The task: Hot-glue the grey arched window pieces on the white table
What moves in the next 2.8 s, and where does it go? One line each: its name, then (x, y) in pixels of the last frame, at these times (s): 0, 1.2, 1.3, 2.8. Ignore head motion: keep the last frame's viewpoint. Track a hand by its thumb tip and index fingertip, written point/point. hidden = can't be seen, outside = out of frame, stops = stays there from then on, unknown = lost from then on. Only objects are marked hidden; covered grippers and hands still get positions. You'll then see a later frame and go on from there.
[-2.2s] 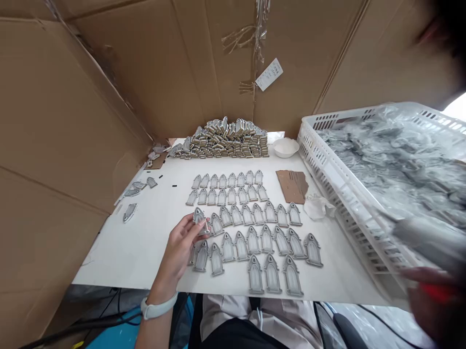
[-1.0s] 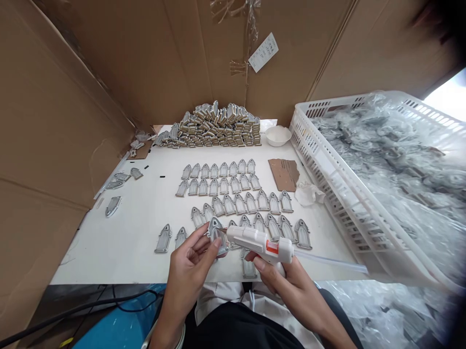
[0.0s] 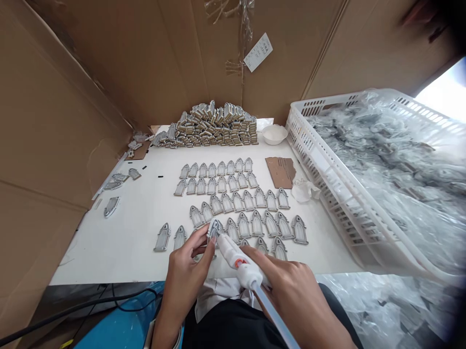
white hot glue gun: (239, 262) (263, 263) (262, 261) (253, 261)
right hand: (259, 276)/(240, 253) (258, 278)/(249, 272) (256, 277)/(245, 267) (250, 276)/(251, 287)

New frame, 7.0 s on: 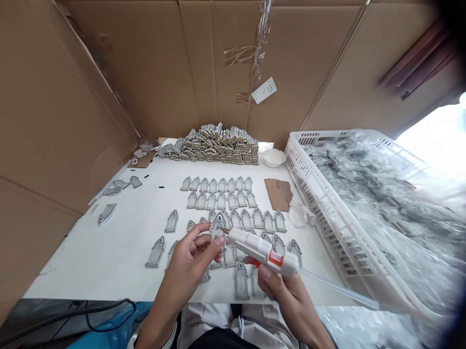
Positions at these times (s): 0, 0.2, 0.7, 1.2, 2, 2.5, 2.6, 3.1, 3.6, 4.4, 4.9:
white hot glue gun: (265, 254) (264, 252) (259, 252) (267, 264) (257, 262) (256, 265) (254, 266) (236, 296) (341, 277) (351, 271) (321, 264)
grey arched window piece: (219, 231) (218, 231) (215, 232) (211, 234) (216, 240) (216, 241) (216, 241) (221, 246) (180, 202) (174, 195) (174, 197)
left hand: (223, 238)/(216, 229) (224, 238)/(216, 230) (219, 240)/(215, 233) (213, 234)/(208, 232) (217, 242)/(213, 237) (216, 243)/(211, 239) (217, 243)/(212, 238) (223, 249)/(217, 244) (182, 204)/(177, 200) (189, 200)/(184, 197) (199, 198)/(190, 198)
right hand: (260, 265)/(247, 260) (259, 263)/(247, 262) (254, 266)/(254, 276) (266, 280)/(265, 279) (255, 272)/(262, 295) (254, 275)/(256, 295) (252, 277)/(261, 303) (258, 309)/(248, 288) (327, 291)/(320, 268) (327, 283)/(317, 272) (306, 281)/(304, 262)

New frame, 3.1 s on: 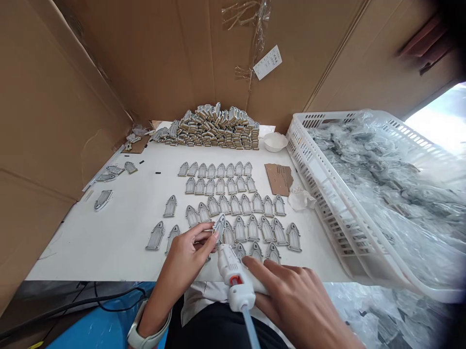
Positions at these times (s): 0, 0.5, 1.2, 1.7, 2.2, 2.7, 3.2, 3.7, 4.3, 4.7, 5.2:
white hot glue gun: (234, 276) (340, 257) (349, 251) (319, 245) (306, 250) (273, 252) (272, 256) (253, 277) (271, 259) (268, 261) (261, 265)
grey arched window piece: (218, 230) (175, 187) (170, 181) (170, 182) stops
grey arched window piece: (190, 186) (190, 186) (190, 186) (190, 185) (204, 191) (226, 228) (223, 231) (221, 232) (218, 234) stops
left hand: (221, 233)/(215, 228) (178, 190)/(173, 186) (186, 186)/(181, 184) (196, 184)/(186, 184) (208, 191)/(203, 189) (230, 232)/(227, 222) (225, 239)/(218, 224) (220, 241)/(215, 225) (221, 238)/(218, 224) (222, 240)/(215, 223) (219, 239)/(211, 224)
right hand: (256, 288)/(246, 269) (326, 270)/(319, 249) (326, 263)/(314, 253) (303, 261)/(301, 243) (292, 263)/(276, 249) (265, 263)/(252, 259) (262, 266)/(259, 283) (260, 289)/(248, 266) (270, 270)/(257, 266) (267, 273)/(254, 273) (259, 282)/(258, 294)

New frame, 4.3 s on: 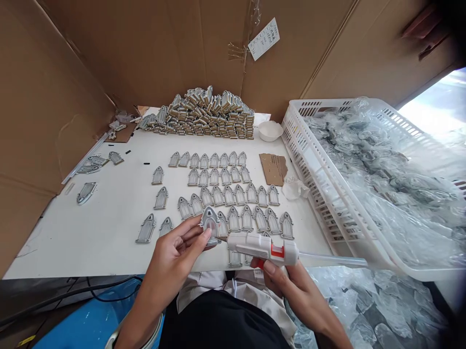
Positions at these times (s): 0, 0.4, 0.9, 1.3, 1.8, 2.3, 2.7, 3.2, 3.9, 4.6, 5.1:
white hot glue gun: (264, 248) (261, 250) (254, 254) (224, 279) (265, 253) (257, 261) (258, 259) (272, 246) (259, 248) (260, 254) (243, 266)
grey arched window piece: (210, 226) (208, 227) (207, 226) (210, 227) (176, 177) (175, 173) (176, 174) stops
grey arched window piece: (193, 177) (193, 177) (193, 177) (193, 177) (193, 177) (193, 177) (196, 174) (215, 190) (220, 226) (215, 229) (213, 228)
left hand: (213, 230)/(210, 215) (213, 231)/(208, 214) (211, 230)/(204, 216) (211, 232)/(205, 218) (179, 173)/(174, 174) (180, 173)/(175, 170) (194, 179)/(188, 174) (209, 194)/(202, 193) (218, 233)/(217, 222) (215, 238)/(211, 223) (211, 234)/(208, 221)
right hand: (263, 259)/(250, 255) (259, 262)/(247, 261) (251, 271)/(251, 281) (252, 285)/(236, 260) (275, 269)/(261, 250) (257, 274)/(252, 266) (258, 275)/(256, 275) (270, 260)/(266, 273) (254, 264)/(247, 258) (254, 264)/(254, 279) (260, 278)/(245, 261)

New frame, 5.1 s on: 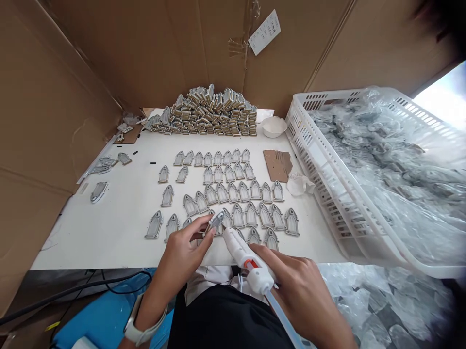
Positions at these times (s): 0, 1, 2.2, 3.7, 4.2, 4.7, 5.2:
white hot glue gun: (247, 261) (252, 255) hidden hidden (287, 254) (278, 259) (279, 260)
grey arched window piece: (216, 223) (215, 226) (189, 175) stops
grey arched window piece: (208, 176) (208, 176) (208, 176) (228, 213) (229, 228) (225, 220) (211, 219)
left hand: (216, 230)/(213, 217) (215, 227)/(211, 217) (195, 173)/(191, 172) (232, 213)/(223, 204) (233, 229)/(224, 216) (224, 237)/(222, 213) (212, 224)/(205, 214)
right hand: (264, 272)/(248, 256) (255, 265)/(252, 272) unknown

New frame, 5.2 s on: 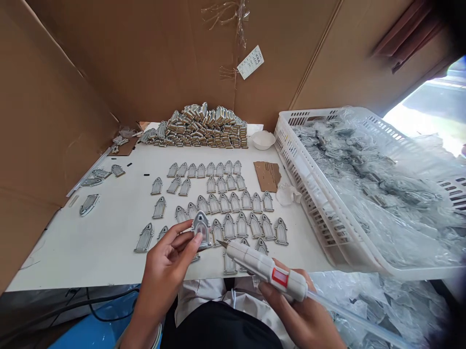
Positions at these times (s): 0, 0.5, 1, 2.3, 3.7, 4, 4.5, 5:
white hot glue gun: (267, 270) (253, 267) (245, 272) (374, 218) hidden (268, 249) (263, 254) (271, 261)
grey arched window piece: (201, 231) (206, 235) (205, 236) (195, 182) (200, 181) stops
grey arched window piece: (211, 185) (211, 185) (211, 185) (211, 185) (220, 223) (223, 227) (219, 224) (210, 224)
left hand: (202, 235)/(196, 226) (207, 239)/(201, 226) (205, 240)/(200, 230) (200, 181)/(195, 179) (224, 227)/(216, 215) (226, 232)/(219, 219) (219, 237)/(214, 218) (213, 224)/(206, 217)
right hand: (263, 285)/(263, 295) (250, 281)/(244, 278) (247, 285)/(255, 295) (352, 222)/(343, 208) unknown

